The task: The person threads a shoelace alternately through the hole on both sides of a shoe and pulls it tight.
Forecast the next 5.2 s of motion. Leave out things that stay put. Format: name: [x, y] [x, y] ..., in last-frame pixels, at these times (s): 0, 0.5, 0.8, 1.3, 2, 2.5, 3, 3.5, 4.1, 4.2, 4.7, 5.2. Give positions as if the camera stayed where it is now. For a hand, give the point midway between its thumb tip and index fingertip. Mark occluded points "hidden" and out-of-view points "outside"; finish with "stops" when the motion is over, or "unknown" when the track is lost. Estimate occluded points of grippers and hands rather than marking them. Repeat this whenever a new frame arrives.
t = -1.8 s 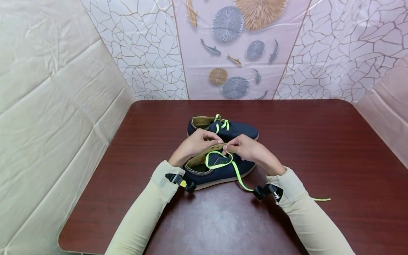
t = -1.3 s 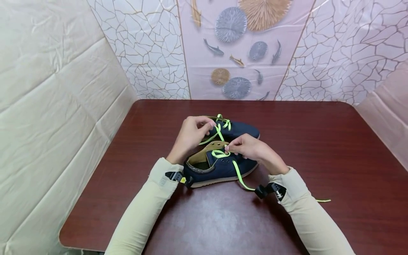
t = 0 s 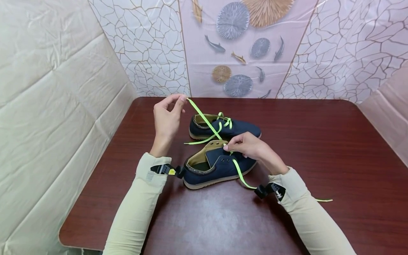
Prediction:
navy blue shoe: [218, 166] [218, 166] [218, 167] [219, 167] [219, 167] [219, 167] [218, 165] [215, 157] stops
neon green shoelace: [224, 144] [224, 143] [224, 144] [228, 150] [229, 153] [228, 151] [227, 151] [223, 147] stops
left hand: [190, 96] [180, 89] [169, 86] [202, 101] [232, 138] [215, 165] [206, 172] [207, 160] [220, 151] [220, 151] [220, 151] [216, 148]
right hand: [230, 150] [230, 150] [230, 152] [231, 143] [229, 138] [231, 137] [232, 140] [231, 138] [226, 145] [226, 147] [225, 150] [226, 156]

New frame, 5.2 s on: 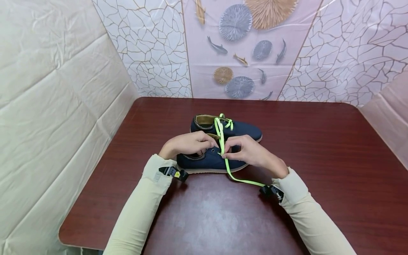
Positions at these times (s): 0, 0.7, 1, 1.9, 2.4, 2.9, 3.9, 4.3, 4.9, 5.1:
left hand: [217, 149] [220, 151] [217, 148] [198, 120] [196, 112] [199, 110] [213, 133] [214, 136] [217, 140] [217, 140]
right hand: [227, 157] [225, 158] [225, 157] [224, 158] [231, 153] [231, 137] [227, 134] [226, 139] [223, 147] [222, 147]

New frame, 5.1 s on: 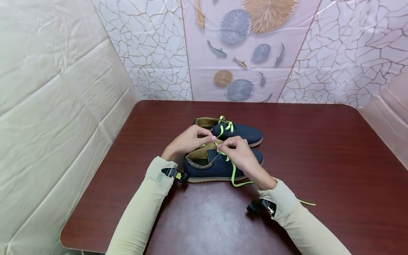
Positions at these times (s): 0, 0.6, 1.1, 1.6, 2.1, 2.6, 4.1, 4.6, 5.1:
neon green shoelace: [227, 157] [220, 150] [220, 148] [220, 148] [225, 154] [228, 155] stops
left hand: [217, 142] [215, 142] [217, 142] [216, 138] [204, 124] [201, 121] [214, 130] [221, 147] [224, 147]
right hand: [222, 149] [222, 148] [220, 148] [222, 147] [222, 147] [229, 145] [244, 146] [252, 155] [246, 176]

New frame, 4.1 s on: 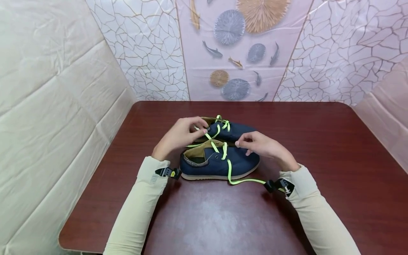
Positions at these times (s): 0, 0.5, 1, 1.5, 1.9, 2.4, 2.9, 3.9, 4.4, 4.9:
neon green shoelace: [225, 154] [226, 155] [226, 155] [226, 158] [226, 159] [228, 163] [236, 160] [237, 147] stops
left hand: [210, 130] [218, 146] [221, 145] [220, 145] [220, 144] [219, 144] [222, 141] [239, 154] [238, 157] [241, 152]
right hand: [240, 145] [248, 154] [242, 174] [235, 175] [239, 175] [238, 172] [245, 157] [248, 144] [251, 134] [251, 129]

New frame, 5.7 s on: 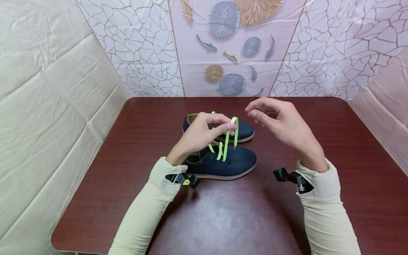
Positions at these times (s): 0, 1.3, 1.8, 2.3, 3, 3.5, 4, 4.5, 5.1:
left hand: [238, 128] [237, 119] [228, 133] [215, 141] [215, 143] [219, 146] [218, 147] [217, 143] [218, 147]
right hand: [250, 115] [226, 131] [220, 133] [219, 137] [219, 141] [220, 141] [218, 140] [218, 138] [220, 140]

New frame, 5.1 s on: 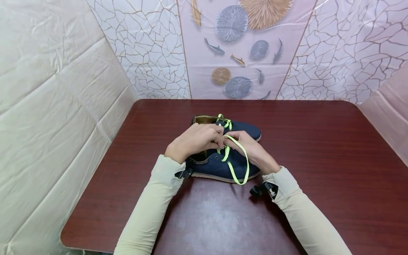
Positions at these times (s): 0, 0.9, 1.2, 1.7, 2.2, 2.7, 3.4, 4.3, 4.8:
neon green shoelace: [226, 152] [226, 149] [225, 149] [221, 147] [221, 146] [221, 145] [219, 149] [225, 145] [222, 145]
left hand: [225, 149] [219, 134] [214, 126] [204, 113] [199, 103] [196, 96] [224, 132] [225, 148] [218, 147]
right hand: [227, 142] [226, 137] [227, 136] [225, 136] [225, 138] [230, 134] [223, 129] [234, 120] [230, 124]

